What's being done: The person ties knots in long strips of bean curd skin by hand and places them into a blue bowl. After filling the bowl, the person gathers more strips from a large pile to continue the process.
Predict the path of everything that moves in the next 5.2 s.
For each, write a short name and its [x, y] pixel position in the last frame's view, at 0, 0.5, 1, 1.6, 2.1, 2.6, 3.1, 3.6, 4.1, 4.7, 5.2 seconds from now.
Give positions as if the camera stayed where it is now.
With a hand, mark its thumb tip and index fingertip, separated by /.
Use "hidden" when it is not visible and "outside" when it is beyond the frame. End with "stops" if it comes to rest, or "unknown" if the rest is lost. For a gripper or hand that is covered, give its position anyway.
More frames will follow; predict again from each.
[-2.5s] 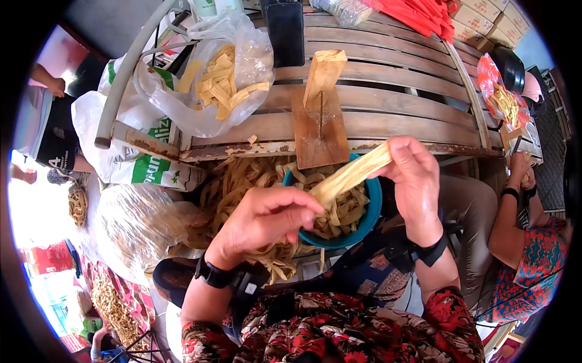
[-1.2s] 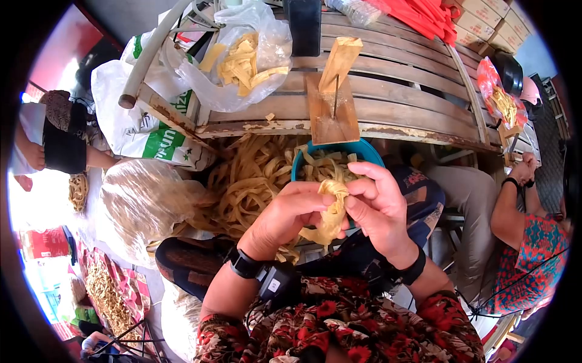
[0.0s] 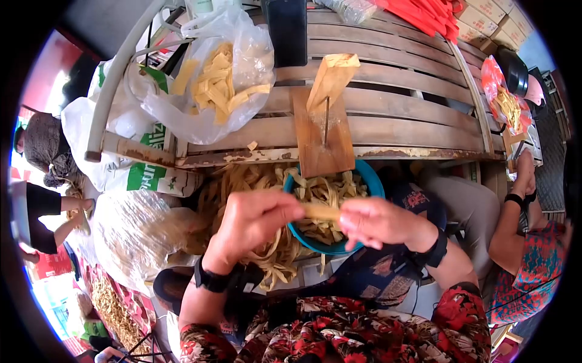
long yellow bean curd skin strip: [319, 212] [320, 143] [331, 277] [334, 239] [327, 238] [336, 243] [321, 222] [311, 140] [337, 264] [318, 240] [317, 261]
left hand: [300, 214]/[295, 204] [316, 144]/[309, 149] [331, 250]/[327, 239] [329, 249]/[334, 234] [326, 243]/[329, 253] [300, 255]/[301, 249] [301, 215]/[297, 210] [303, 141]/[294, 146] [330, 247]/[329, 239] [313, 240]/[314, 237] [314, 254]/[333, 252]
right hand: [343, 218]/[344, 232] [348, 143]/[354, 141] [358, 279]/[348, 272] [344, 248]/[352, 209] [358, 249]/[358, 242] [379, 215]/[358, 231] [342, 237]/[346, 244] [350, 141]/[362, 150] [371, 255]/[360, 252] [334, 252]/[340, 219] [339, 256]/[338, 219]

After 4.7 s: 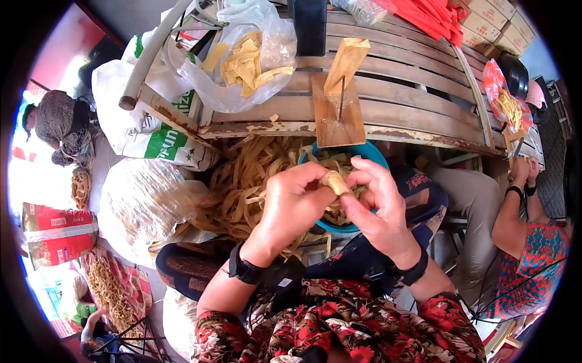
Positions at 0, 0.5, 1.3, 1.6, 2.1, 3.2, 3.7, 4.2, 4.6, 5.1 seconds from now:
long yellow bean curd skin strip: [335, 184] [335, 202] [359, 200] [342, 164] [332, 113] [325, 179] [332, 200] [340, 190] [358, 218] [336, 237]
left hand: [330, 187]/[331, 184] [332, 194]/[348, 198] [336, 197]/[336, 188] [327, 160]/[325, 152] [326, 112]/[320, 116] [325, 188]/[325, 180] [333, 197]/[344, 208] [318, 203]/[321, 198] [338, 215]/[338, 205] [314, 230]/[317, 227]
right hand: [350, 194]/[356, 162] [355, 193]/[354, 161] [361, 177]/[347, 205] [361, 163]/[361, 184] [360, 111]/[368, 120] [345, 190]/[347, 155] [349, 198]/[346, 159] [376, 185]/[367, 205] [347, 194]/[339, 219] [363, 245]/[376, 253]

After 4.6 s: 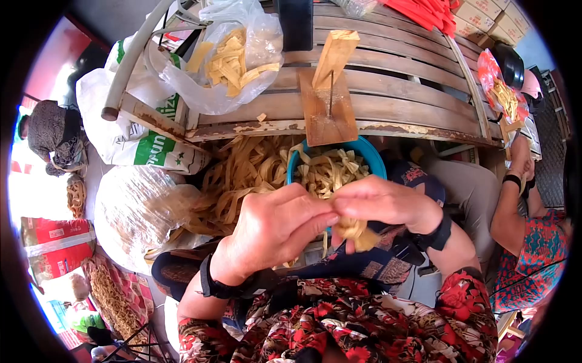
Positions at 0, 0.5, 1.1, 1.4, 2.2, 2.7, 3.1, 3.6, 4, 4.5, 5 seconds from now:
long yellow bean curd skin strip: [350, 225] [328, 244] [315, 109] [345, 129] [310, 198] [323, 218] [340, 198] [334, 185] [338, 181] [331, 138] [326, 114]
left hand: [329, 223]/[328, 212] [304, 239]/[308, 235] [310, 106]/[300, 108] [340, 146]/[337, 138] [306, 197]/[306, 189] [322, 214]/[336, 217] [324, 211]/[322, 200] [300, 184]/[297, 180] [307, 184]/[305, 186] [319, 139]/[311, 140] [320, 111]/[314, 120]
right hand: [338, 200]/[331, 225] [357, 251]/[371, 257] [348, 105]/[355, 106] [365, 114]/[354, 124] [335, 195]/[338, 171] [347, 202]/[341, 162] [367, 185]/[367, 207] [355, 197]/[358, 194] [384, 175]/[375, 199] [348, 139]/[351, 146] [347, 111]/[351, 116]

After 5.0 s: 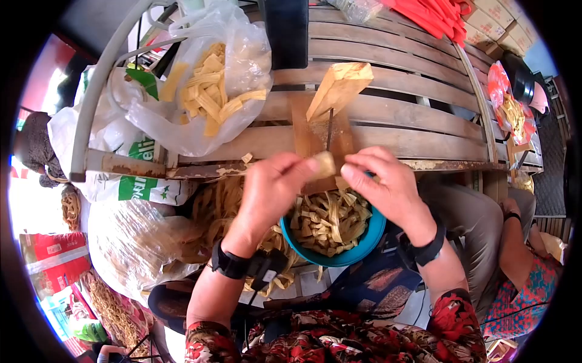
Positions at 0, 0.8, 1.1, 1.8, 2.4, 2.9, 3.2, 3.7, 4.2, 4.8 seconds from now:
long yellow bean curd skin strip: [322, 165] [319, 302] [316, 270] [310, 288] [326, 274] [327, 157] [318, 159] [317, 321] [311, 286] [319, 303]
left hand: [315, 164]/[308, 171] [318, 293]/[321, 278] [305, 271]/[311, 261] [319, 292]/[323, 286] [305, 278]/[306, 268] [308, 159]/[300, 164] [310, 160]/[304, 179] [320, 284]/[321, 261] [309, 281]/[304, 278] [311, 296]/[338, 286]
right hand: [348, 168]/[352, 167] [327, 274]/[327, 276] [329, 280]/[345, 238] [340, 283]/[336, 270] [348, 275]/[340, 272] [349, 158]/[355, 166] [351, 167]/[360, 158] [342, 328]/[337, 317] [336, 284]/[342, 251] [340, 297]/[343, 258]

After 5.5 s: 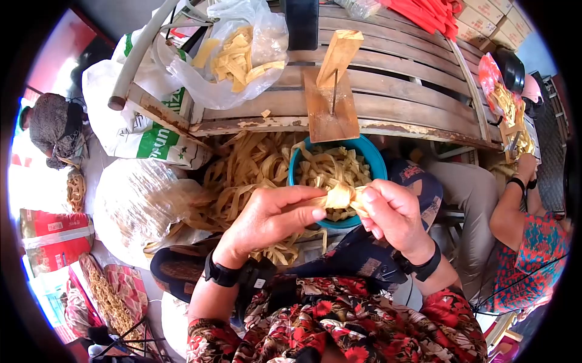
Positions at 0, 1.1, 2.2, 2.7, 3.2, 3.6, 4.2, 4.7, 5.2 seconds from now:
long yellow bean curd skin strip: [338, 197] [332, 117] [330, 223] [331, 223] [326, 202] [330, 210] [333, 209] [304, 187] [329, 211]
left hand: [318, 212]/[318, 206] [317, 115]/[310, 117] [335, 206]/[340, 186] [318, 207]/[317, 188] [332, 216]/[338, 215] [295, 216]/[296, 211] [297, 206]/[297, 203] [297, 214]/[304, 181] [302, 232]/[308, 213]
right hand: [366, 192]/[367, 215] [348, 116]/[350, 125] [341, 193]/[343, 197] [354, 221]/[339, 178] [339, 216]/[347, 225] [371, 186]/[356, 195] [358, 196]/[357, 218] [328, 206]/[322, 197] [333, 215]/[317, 220]

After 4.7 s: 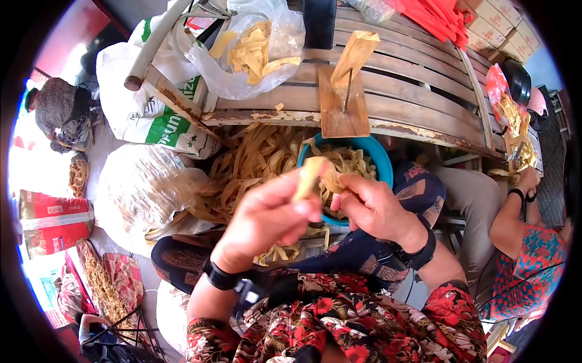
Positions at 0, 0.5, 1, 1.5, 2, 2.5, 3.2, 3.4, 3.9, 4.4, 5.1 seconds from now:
long yellow bean curd skin strip: [318, 176] [341, 201] [327, 228] [313, 233] [299, 221] [317, 219] [314, 227] [316, 224] [330, 261] [322, 249] [307, 268]
left hand: [312, 200]/[319, 169] [315, 220]/[321, 201] [305, 230]/[314, 214] [308, 228]/[314, 208] [292, 228]/[291, 238] [279, 229]/[285, 207] [299, 237]/[301, 228] [304, 236]/[303, 228] [306, 242]/[313, 247] [322, 270]/[313, 264] [294, 287]/[282, 281]
right hand: [339, 197]/[334, 189] [344, 205]/[328, 210] [324, 238]/[326, 225] [309, 255]/[308, 242] [305, 235]/[321, 229] [354, 228]/[366, 226] [330, 226]/[331, 233] [326, 226]/[327, 233] [321, 242]/[312, 243] [320, 257]/[314, 235] [319, 282]/[324, 274]

